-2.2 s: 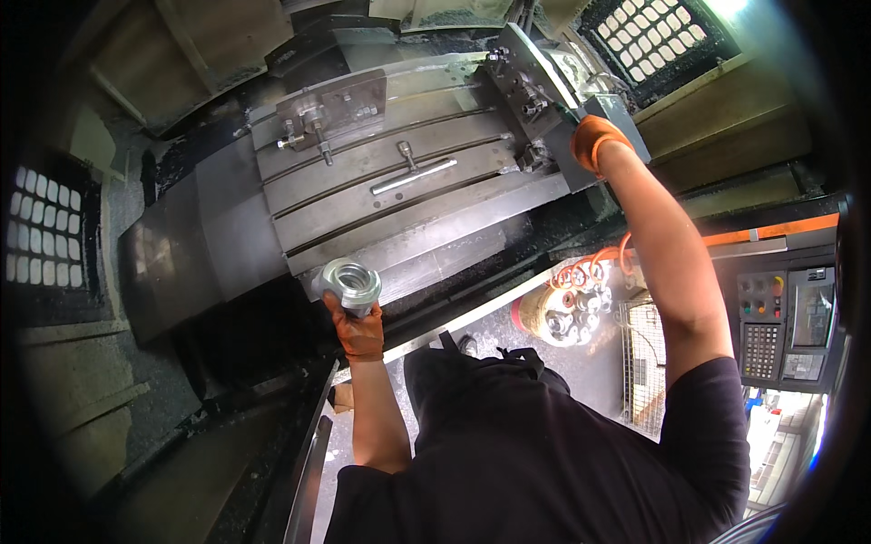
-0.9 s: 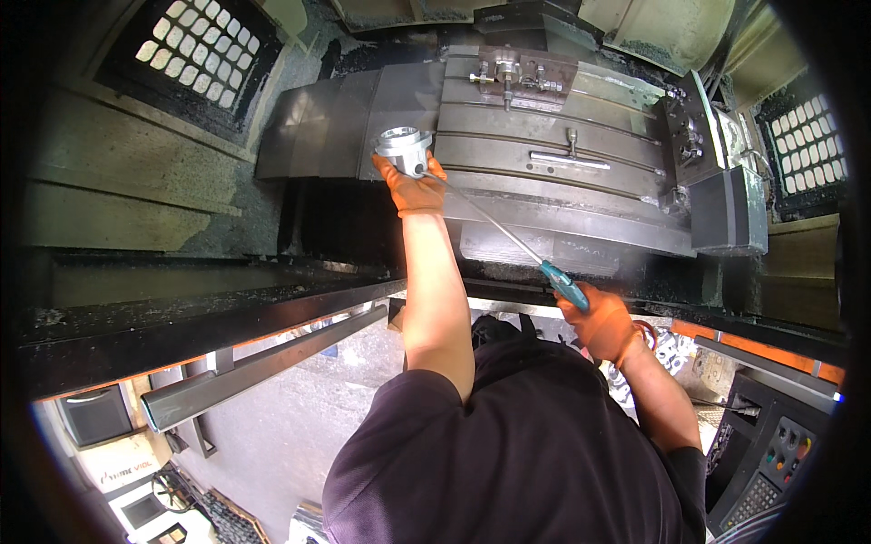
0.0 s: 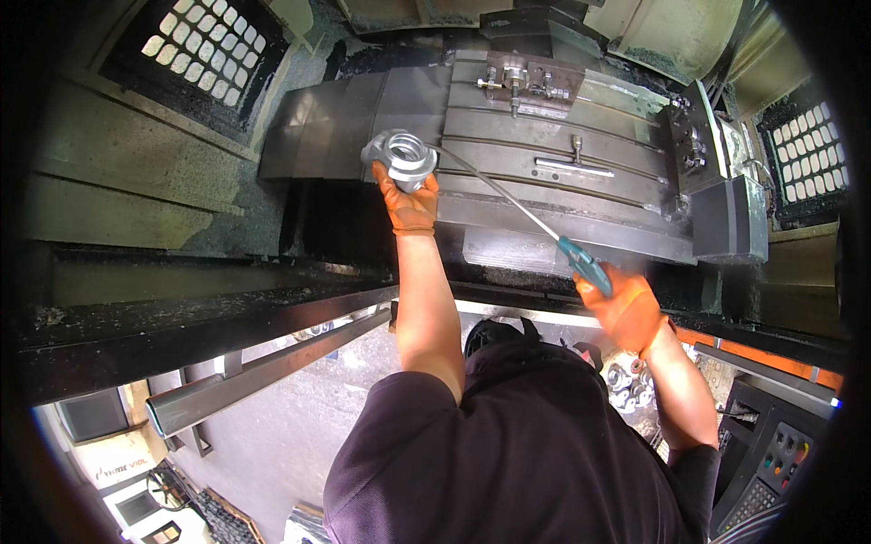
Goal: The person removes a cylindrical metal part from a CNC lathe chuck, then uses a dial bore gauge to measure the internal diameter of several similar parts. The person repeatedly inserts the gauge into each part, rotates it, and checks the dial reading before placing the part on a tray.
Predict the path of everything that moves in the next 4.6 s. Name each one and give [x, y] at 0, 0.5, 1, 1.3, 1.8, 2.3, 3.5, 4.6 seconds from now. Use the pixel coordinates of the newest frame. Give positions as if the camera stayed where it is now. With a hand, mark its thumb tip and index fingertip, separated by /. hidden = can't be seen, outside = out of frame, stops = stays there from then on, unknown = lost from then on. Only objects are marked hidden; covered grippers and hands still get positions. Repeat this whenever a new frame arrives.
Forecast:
silver cylindrical metal pipe fitting: [403, 156] [400, 165] [407, 167] [406, 166] [427, 166] [425, 164] [475, 183] [588, 187]
teal air blow gun with long nozzle: [584, 265] [582, 252] [593, 277] [601, 287] [625, 271] [631, 297] [688, 346] [803, 421]
left hand: [374, 164]/[392, 145] [371, 167]/[392, 153] [379, 172]/[399, 157] [377, 171]/[397, 153] [395, 157]/[414, 143] [390, 162]/[410, 144] [452, 177]/[468, 139] [589, 188]/[596, 159]
right hand: [586, 288]/[584, 284] [590, 285]/[587, 283] [598, 300]/[599, 299] [605, 307]/[607, 302] [626, 289]/[622, 288] [635, 318]/[634, 312] [671, 362]/[669, 345] [802, 406]/[810, 405]

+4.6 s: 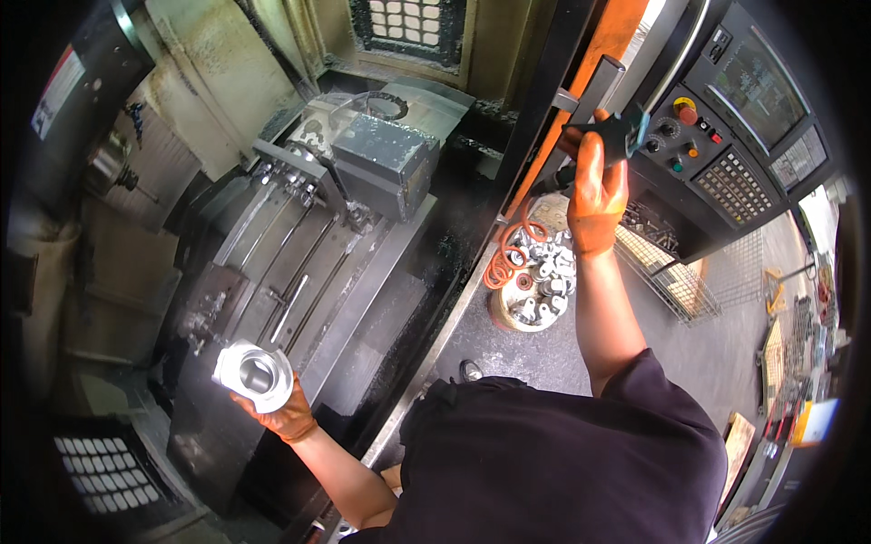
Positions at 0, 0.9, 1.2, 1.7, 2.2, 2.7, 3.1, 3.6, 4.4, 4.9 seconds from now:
silver cylindrical metal pipe fitting: [255, 375] [252, 305] [267, 255] [280, 194] [288, 194] [283, 192] [285, 190] stops
left hand: [253, 379]/[239, 356] [238, 325]/[243, 291] [267, 259]/[270, 251] [290, 199]/[278, 194] [293, 206]/[284, 193] [283, 200]/[284, 194] [280, 207]/[269, 194] [284, 169]/[282, 171] [274, 169]/[282, 176] [284, 182]/[280, 178]
right hand: [594, 140]/[604, 115] [440, 160]/[435, 152] [309, 159]/[312, 145] [299, 152]/[300, 145] [296, 155]/[296, 147] [306, 203]/[280, 175] [320, 205]/[290, 185] [327, 202]/[291, 187] stops

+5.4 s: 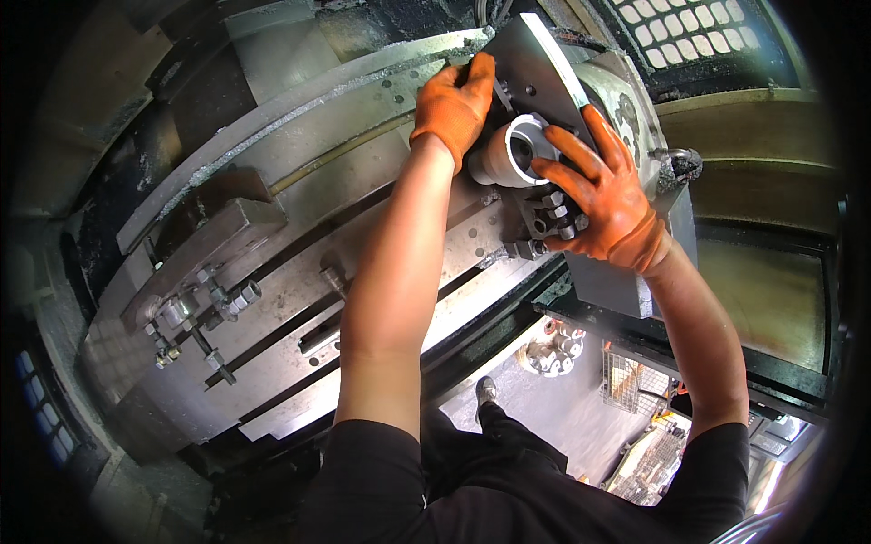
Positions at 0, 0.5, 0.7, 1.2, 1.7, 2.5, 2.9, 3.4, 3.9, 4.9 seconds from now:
dark fixture clamp with hex nut: [489, 80] [488, 79] [482, 79] [481, 90] [481, 102] stops
dark fixture clamp with hex nut: hidden hidden hidden [544, 213] [547, 238] [544, 233] [540, 228] [540, 224] [543, 224] [545, 216]
left hand: [489, 56]/[484, 80] [480, 67]/[466, 96] [493, 79]/[467, 91] [545, 224]/[542, 193] [574, 241]/[558, 198] [560, 228]/[530, 203] [550, 222]/[543, 188] [552, 218]/[526, 198] [549, 207]/[535, 191] [543, 211]/[534, 188]
right hand: [564, 236]/[540, 167] [563, 235]/[541, 168] [562, 230]/[539, 164] [560, 215]/[534, 156] [560, 212]/[536, 148] [558, 204]/[532, 141] [556, 208]/[531, 139] [561, 204]/[530, 145] [558, 206]/[530, 139] [556, 215]/[534, 142]

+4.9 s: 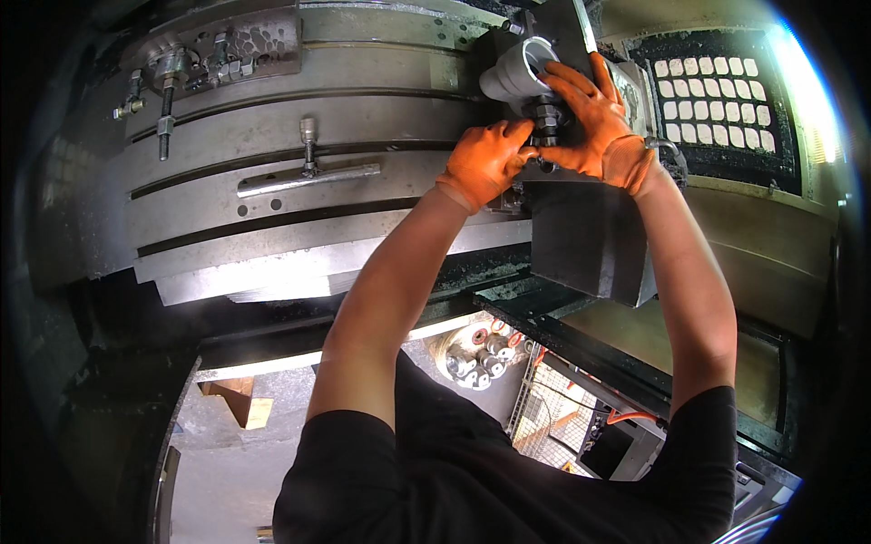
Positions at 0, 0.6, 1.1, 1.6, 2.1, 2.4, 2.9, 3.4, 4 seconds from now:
steel T-handle socket wrench: [309, 175] [309, 175] [309, 175] [309, 175] [309, 175] [309, 175] [309, 175] [311, 176] [379, 142]
left hand: [530, 150]/[529, 126] [535, 147]/[530, 130] [554, 179]/[522, 121] [551, 171]/[512, 115] [546, 160]/[539, 142] [540, 161]/[538, 148] [537, 153]/[529, 142] [339, 182]/[332, 136] [401, 142]/[390, 134]

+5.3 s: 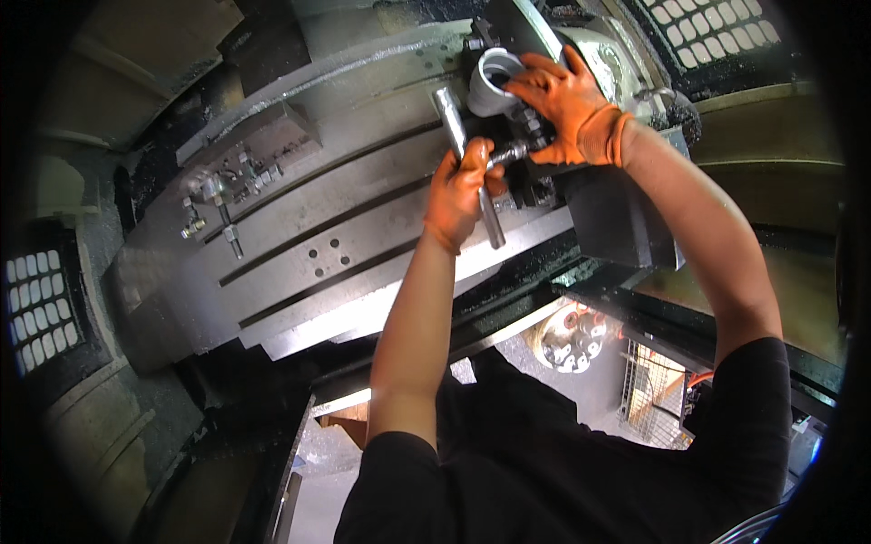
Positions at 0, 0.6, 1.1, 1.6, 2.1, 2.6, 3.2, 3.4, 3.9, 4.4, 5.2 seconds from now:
steel T-handle socket wrench: [471, 166] [413, 70] [419, 71] [437, 61] [420, 66] [407, 59] [448, 178] [466, 182] [483, 180] [454, 164] [460, 166]
dark fixture clamp with hex nut: [533, 144] [532, 143] [532, 143] [532, 143] [532, 143] [532, 143] [532, 143] [527, 149] [532, 146] [513, 145] [525, 148]
left hand: [476, 148]/[489, 148] [402, 33]/[423, 56] [397, 47]/[429, 50] [422, 37]/[435, 53] [421, 28]/[429, 53] [419, 47]/[412, 60] [449, 140]/[447, 155] [462, 141]/[469, 165] [484, 151]/[493, 158] [466, 187]/[462, 189] [471, 173]/[449, 162]
right hand: [540, 148]/[510, 83] [536, 157]/[510, 93] [538, 159]/[512, 96] [539, 160]/[509, 99] [536, 154]/[507, 91] [535, 161]/[510, 102] [536, 149]/[506, 82] [535, 149]/[505, 81] [533, 148]/[501, 79] stops

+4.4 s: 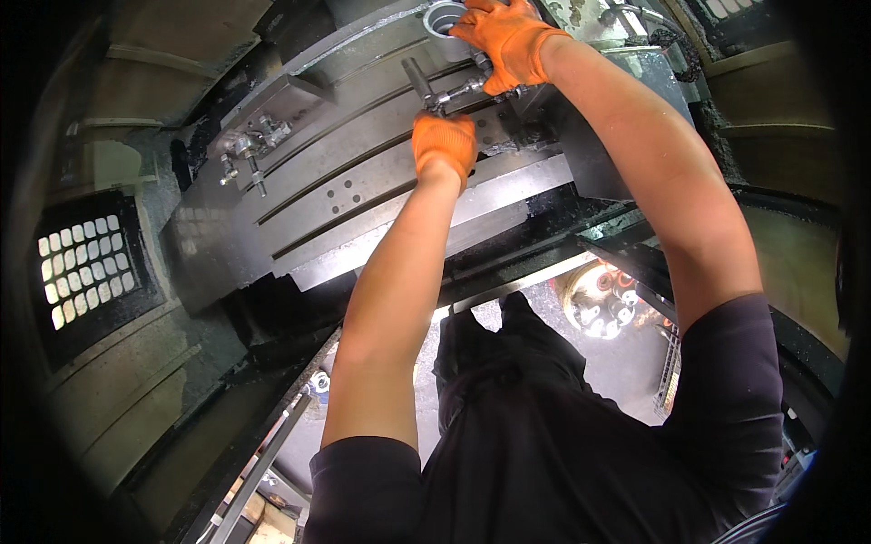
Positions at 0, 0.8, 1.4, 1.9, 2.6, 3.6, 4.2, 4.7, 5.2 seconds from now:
steel T-handle socket wrench: [437, 107] [434, 109] [440, 108] [438, 104] [353, 283] [326, 264] [384, 270] [600, 358] [494, 343]
dark fixture clamp with hex nut: [485, 84] [485, 83] [487, 81] [487, 86] hidden [504, 73] hidden hidden hidden
left hand: [456, 129]/[455, 131] [451, 114]/[433, 106] [453, 115]/[427, 98] [451, 117]/[429, 103] [363, 285]/[355, 281] [334, 273]/[324, 265] [394, 286]/[392, 276] [590, 372]/[599, 356] [499, 353]/[495, 338]
right hand: [493, 88]/[454, 30] [495, 88]/[460, 30] [497, 85]/[464, 29] [466, 73]/[467, 23] [477, 25]/[481, 18] [522, 64]/[513, 52] [431, 284]/[431, 255] [629, 381]/[625, 367] [729, 374]/[730, 373]

